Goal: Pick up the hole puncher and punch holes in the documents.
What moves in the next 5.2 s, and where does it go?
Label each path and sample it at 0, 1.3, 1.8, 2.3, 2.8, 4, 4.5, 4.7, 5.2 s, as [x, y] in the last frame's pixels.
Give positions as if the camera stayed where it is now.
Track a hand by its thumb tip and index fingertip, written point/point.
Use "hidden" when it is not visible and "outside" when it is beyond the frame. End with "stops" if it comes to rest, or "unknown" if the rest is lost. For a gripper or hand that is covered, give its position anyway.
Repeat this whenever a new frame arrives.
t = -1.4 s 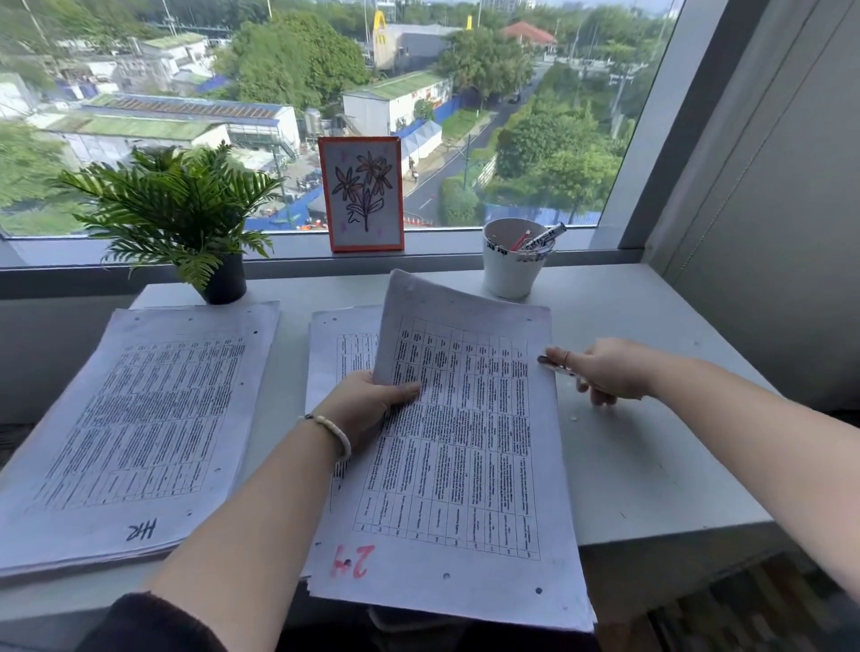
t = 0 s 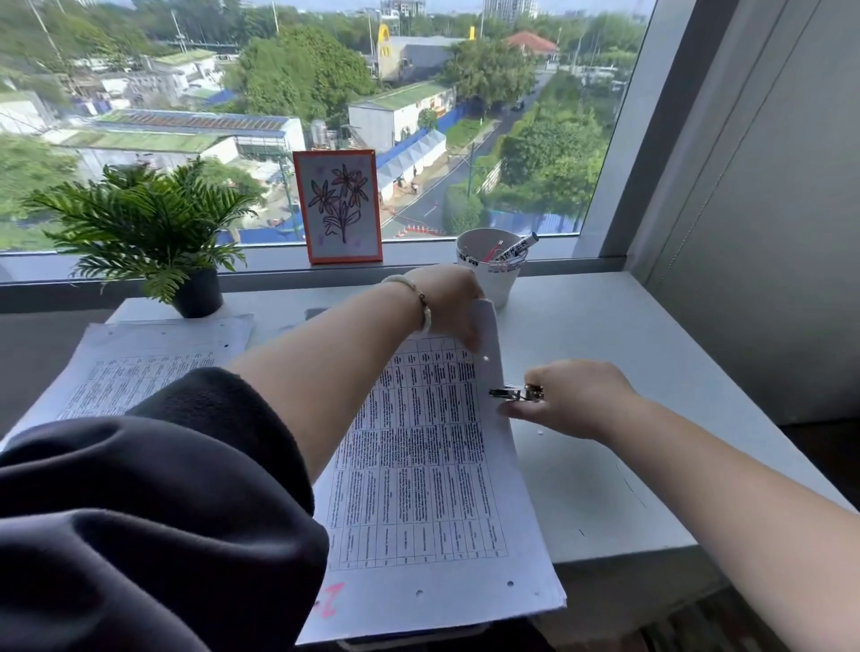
hole puncher with green handles: [527, 394] [529, 429] [529, 431] [538, 452] [547, 481] [565, 476] [559, 483] [552, 481] [545, 475]
printed sheets with red number: [423, 464] [423, 473] [425, 484] [416, 470] [398, 438] [423, 453] [434, 473] [427, 474] [421, 471]
left hand: [486, 346]/[466, 323] [483, 400]/[545, 349] [499, 413]/[479, 409] [491, 417]/[483, 407] [468, 381]/[447, 368] [537, 461]/[530, 442] [531, 481]/[519, 459] [524, 483]/[509, 459] [522, 475]/[494, 451]
right hand: [498, 401]/[541, 398] [495, 443]/[556, 433] [495, 442]/[549, 431] [509, 474]/[574, 457] [515, 511]/[586, 492] [530, 495]/[598, 482] [525, 497]/[586, 485] stops

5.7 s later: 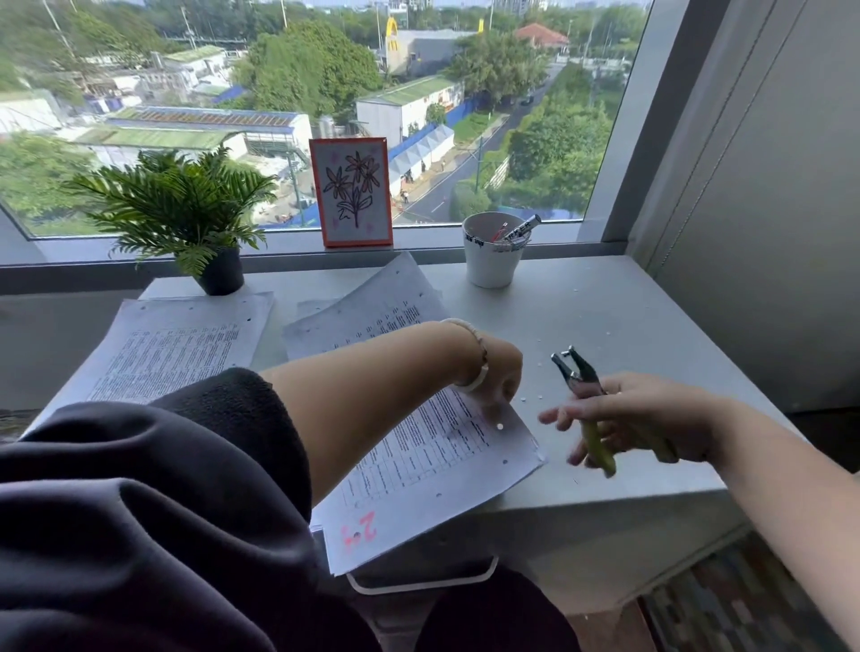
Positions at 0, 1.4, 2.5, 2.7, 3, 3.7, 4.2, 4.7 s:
hole puncher with green handles: [595, 401] [240, 443] [444, 360] [453, 370] [459, 375] [465, 368] [499, 253] [498, 282]
printed sheets with red number: [410, 423] [166, 392] [135, 391] stops
printed sheets with table: [312, 309] [312, 309] [312, 309] [278, 392] [291, 391] [298, 378] [336, 235] [345, 234]
left hand: [507, 424]/[498, 405] [84, 413]/[92, 414] [299, 371]/[290, 384] [305, 372]/[303, 381] [318, 364]/[311, 340] [318, 376]/[306, 384] [339, 287]/[339, 272] [343, 276]/[337, 269]
right hand: [553, 421]/[556, 428] [189, 451]/[181, 456] [419, 352]/[418, 345] [431, 361]/[424, 356] [438, 364]/[430, 359] [445, 357]/[432, 355] [471, 243]/[453, 243] [466, 275]/[454, 265]

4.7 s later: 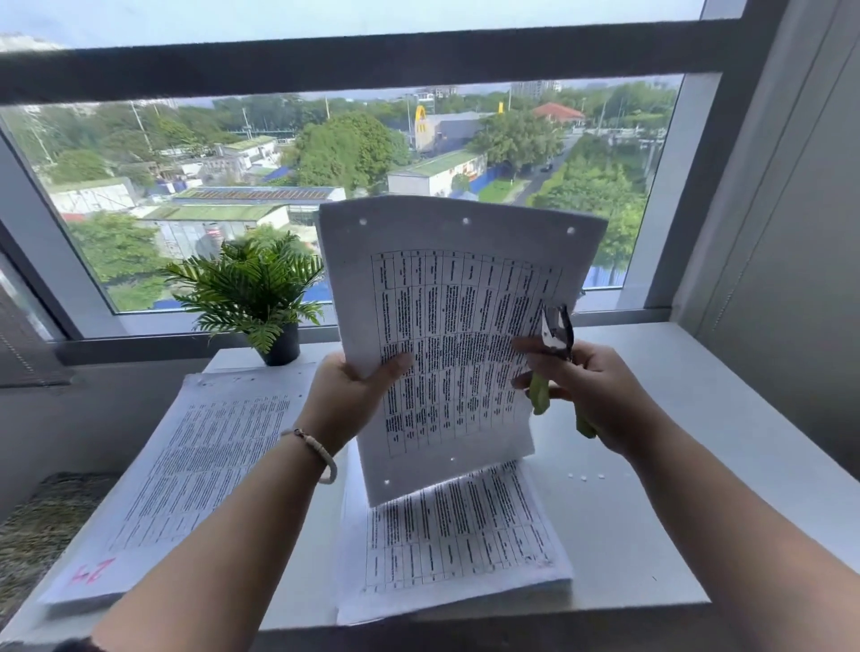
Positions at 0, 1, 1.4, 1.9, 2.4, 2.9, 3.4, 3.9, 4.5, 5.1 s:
hole puncher with green handles: [560, 363] [596, 421] [589, 419] [581, 421] [578, 422] [583, 426] [547, 412] [553, 418] [551, 455] [561, 466]
printed sheets with table: [454, 347] [475, 479] [466, 477] [464, 487] [463, 484] [464, 491] [469, 499] [496, 503] [486, 500] [486, 507]
left hand: [409, 357]/[404, 351] [430, 472]/[431, 467] [432, 475]/[431, 469] [432, 477]/[436, 468] [431, 476]/[435, 467] [433, 478]/[432, 473] [499, 393]/[484, 325] [533, 419]/[521, 399] [510, 396]/[511, 382] [515, 419]/[539, 369]
right hand: [527, 356]/[515, 346] [546, 379]/[594, 443] [546, 383]/[596, 441] [548, 376]/[580, 436] [556, 385]/[571, 435] [575, 399]/[579, 441] [559, 387]/[566, 417] [561, 392]/[576, 423] [552, 424]/[577, 455] [565, 429]/[593, 460]

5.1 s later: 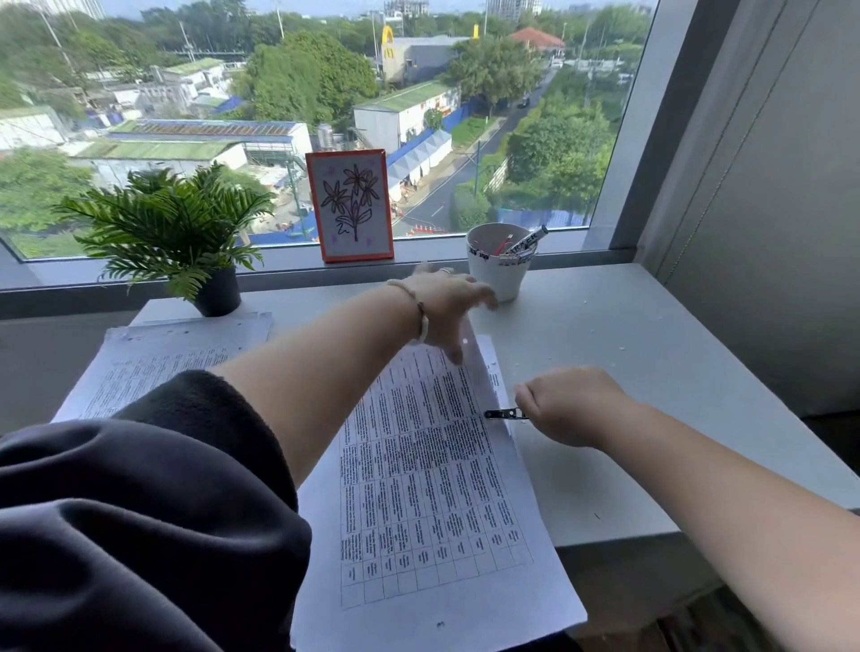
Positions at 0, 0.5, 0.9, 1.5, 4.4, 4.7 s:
hole puncher with green handles: [512, 414] [515, 414] [519, 429] [541, 471] hidden [197, 468]
printed sheets with table: [423, 464] [441, 477] [435, 464] [417, 441] hidden [119, 423]
left hand: [466, 369]/[494, 315] [505, 408]/[485, 402] [484, 385]/[476, 387] [464, 352]/[465, 360] unknown
right hand: [517, 376]/[544, 407] [527, 381]/[537, 405] [523, 388]/[553, 416] [544, 434]/[577, 460] unknown

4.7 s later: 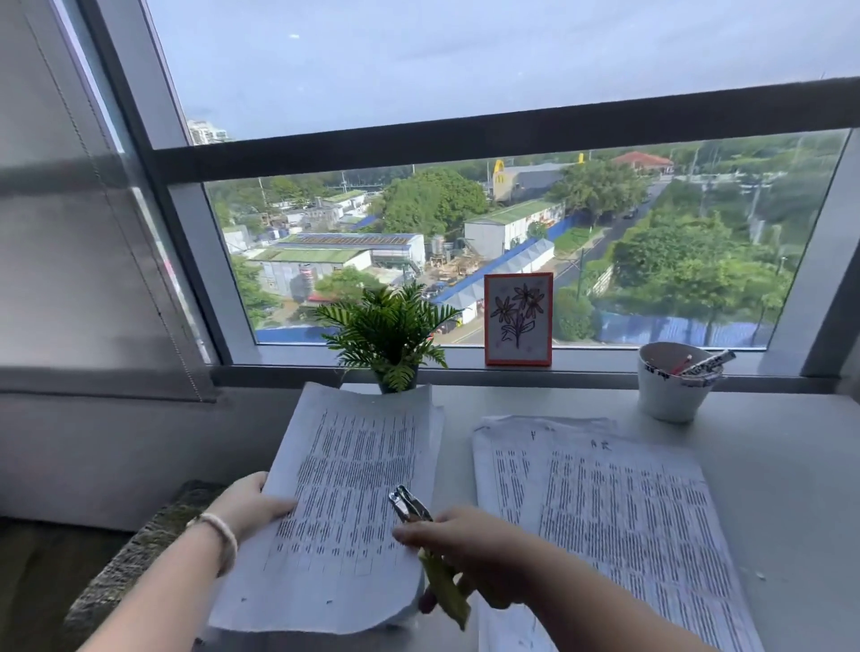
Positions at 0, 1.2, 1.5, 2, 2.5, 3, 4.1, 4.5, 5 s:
hole puncher with green handles: [430, 548] [656, 507] [664, 506] [666, 504] [704, 500] outside [787, 426] [838, 414] [824, 470]
printed sheets with black initials: [625, 538] [625, 538] [632, 556] [620, 545] [643, 512] [779, 426] [812, 433] [821, 527] [807, 579]
left hand: [295, 509]/[292, 500] [510, 508]/[501, 455] [520, 500]/[507, 443] [519, 492]/[503, 487] [536, 489]/[538, 485] [632, 425]/[622, 402] [579, 385]/[578, 395] [571, 446]/[564, 448] [599, 509]/[588, 507]
right hand: [389, 538]/[412, 551] [607, 478]/[624, 515] [614, 476]/[629, 513] [618, 474]/[631, 509] [658, 461]/[659, 497] [824, 393]/[774, 398] [749, 394]/[723, 412] [790, 406]/[807, 453] [755, 431]/[805, 485]

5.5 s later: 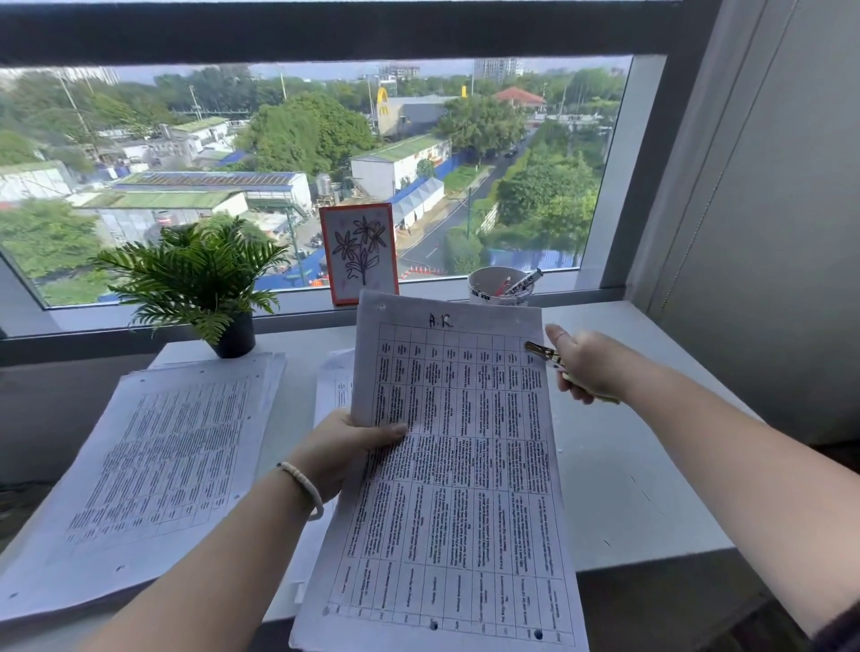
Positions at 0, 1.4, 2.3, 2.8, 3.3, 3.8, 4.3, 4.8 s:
hole puncher with green handles: [562, 367] [524, 418] [526, 470] [524, 476] [519, 478] [526, 476] [558, 511] [571, 510]
printed sheets with black initials: [450, 464] [470, 525] [434, 498] [439, 507] [440, 517] [441, 511] [428, 489] [433, 468]
left hand: [406, 438]/[405, 434] [501, 414]/[485, 406] [470, 363]/[448, 368] [495, 474]/[529, 433] [501, 474]/[500, 453] [488, 451]/[479, 417] [483, 427]/[465, 415] [485, 423]/[472, 403]
right hand: [547, 322]/[564, 387] [545, 393]/[543, 415] [536, 444]/[555, 467] [530, 434]/[536, 448] [525, 437]/[532, 455] [530, 439]/[551, 460] [564, 482]/[588, 508] [567, 465]/[604, 496]

